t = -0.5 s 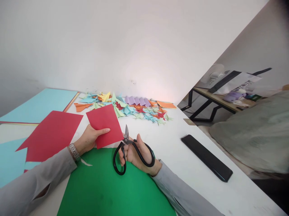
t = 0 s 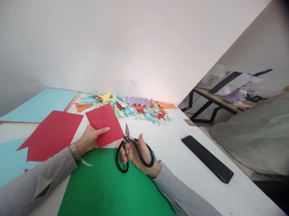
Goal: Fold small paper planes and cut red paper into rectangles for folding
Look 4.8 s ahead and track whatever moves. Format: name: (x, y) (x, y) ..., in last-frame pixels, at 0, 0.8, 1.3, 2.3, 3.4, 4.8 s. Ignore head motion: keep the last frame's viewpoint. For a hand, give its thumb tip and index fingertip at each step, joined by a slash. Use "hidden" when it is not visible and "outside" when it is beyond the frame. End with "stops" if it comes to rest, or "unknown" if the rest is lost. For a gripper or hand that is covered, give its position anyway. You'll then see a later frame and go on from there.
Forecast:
red paper rectangle: (105, 125) (104, 125) (106, 126) (106, 128) (106, 130) (107, 132)
right hand: (140, 133)/(125, 145) (140, 133)/(128, 145) (137, 133)/(127, 148) (138, 132)/(123, 143) (138, 133)/(121, 141) (135, 135)/(121, 146)

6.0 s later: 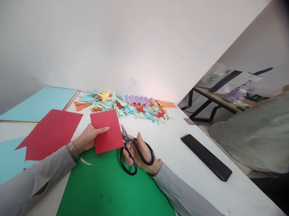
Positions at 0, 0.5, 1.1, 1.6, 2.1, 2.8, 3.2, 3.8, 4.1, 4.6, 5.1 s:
red paper rectangle: (107, 131) (107, 131) (109, 135) (109, 136) (109, 135) (110, 136) (109, 135) (111, 139) (111, 140) stops
left hand: (112, 127)/(110, 123) (112, 127)/(111, 122) (109, 127)/(111, 127) (110, 127)/(111, 124) (110, 126)/(110, 123) (110, 127)/(110, 124) (110, 127)/(110, 124) (107, 126)/(111, 127) stops
right hand: (137, 131)/(125, 144) (140, 130)/(125, 142) (139, 131)/(123, 141) (138, 131)/(121, 139) (139, 130)/(119, 135) (139, 131)/(120, 136) (140, 131)/(121, 134) (141, 131)/(123, 139) (140, 132)/(125, 142) (138, 132)/(122, 140) (140, 132)/(120, 135)

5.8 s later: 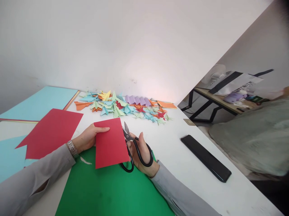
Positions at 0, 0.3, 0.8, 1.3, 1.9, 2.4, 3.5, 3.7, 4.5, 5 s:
black-handled scissors: (132, 142) (132, 143) (133, 143) (133, 143) (132, 143) (133, 142) (133, 142) (133, 142) (146, 133) (153, 139)
red paper rectangle: (111, 142) (111, 144) (112, 146) (112, 148) (112, 148) (113, 146) (112, 150) (111, 150) (111, 147) (111, 151)
left hand: (112, 128)/(113, 128) (112, 130)/(114, 130) (112, 128)/(114, 131) (112, 128)/(114, 131) (113, 128)/(114, 132) (112, 126)/(112, 130) (114, 130)/(115, 133) (114, 130)/(114, 134) (112, 133)/(113, 130) (112, 135)/(111, 131)
right hand: (140, 131)/(120, 132) (138, 131)/(120, 132) (140, 131)/(120, 131) (140, 131)/(121, 132) (139, 130)/(121, 130) (141, 129)/(123, 128) (143, 130)/(126, 132) (142, 130)/(124, 131) (145, 133)/(148, 127) (154, 140)/(153, 133)

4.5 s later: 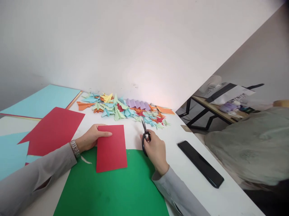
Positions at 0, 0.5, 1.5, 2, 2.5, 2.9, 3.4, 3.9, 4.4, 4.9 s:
black-handled scissors: (145, 136) (151, 142) stops
red paper rectangle: (112, 148) (112, 151) (126, 145) (124, 145) (123, 142) (124, 138) (122, 136) (117, 128) (120, 133) (121, 133)
red paper rectangle: hidden hidden (99, 147) (66, 140) (58, 133) stops
left hand: (114, 134)/(114, 132) (113, 136)/(112, 132) (104, 131)/(105, 131) (80, 115)/(80, 120) (89, 123)/(90, 123) (115, 139)/(124, 127) (116, 142)/(121, 138) (113, 135)/(117, 129) (108, 123)/(111, 116) (107, 137)/(115, 127)
right hand: (145, 136)/(148, 130) (153, 143)/(152, 137) (137, 136)/(137, 145) (135, 135)/(134, 144) (135, 135)/(133, 143) (134, 128)/(132, 134) (131, 131)/(133, 127) (118, 149)/(120, 132) (129, 138)/(130, 139) (126, 140)/(127, 134)

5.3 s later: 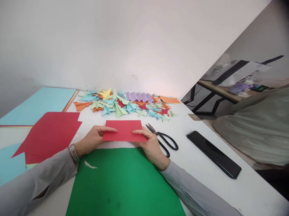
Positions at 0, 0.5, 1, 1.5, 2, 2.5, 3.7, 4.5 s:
red paper rectangle: (124, 131) (123, 130) (123, 131) (123, 133) (123, 135) (123, 138) stops
left hand: (116, 140)/(119, 131) (117, 132)/(116, 135) (112, 127)/(109, 138) (113, 140)/(111, 134) (109, 136)/(106, 132) (108, 137)/(108, 132) (126, 160)/(124, 144) (126, 160)/(124, 144)
right hand: (131, 141)/(132, 133) (133, 134)/(133, 134) (134, 131)/(137, 135) (134, 133)/(136, 137) (137, 135)/(135, 137) (136, 137)/(136, 138) (138, 139)/(138, 131) (138, 139)/(135, 137)

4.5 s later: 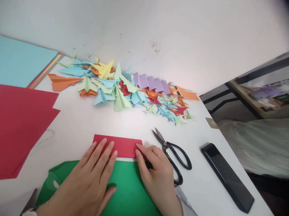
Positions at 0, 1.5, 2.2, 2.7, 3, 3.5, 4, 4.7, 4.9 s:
left hand: (117, 181)/(118, 155) (117, 181)/(118, 154) (107, 169)/(116, 152) (101, 163)/(113, 150) (104, 169)/(116, 155) (102, 167)/(113, 153) (100, 164)/(113, 151) stops

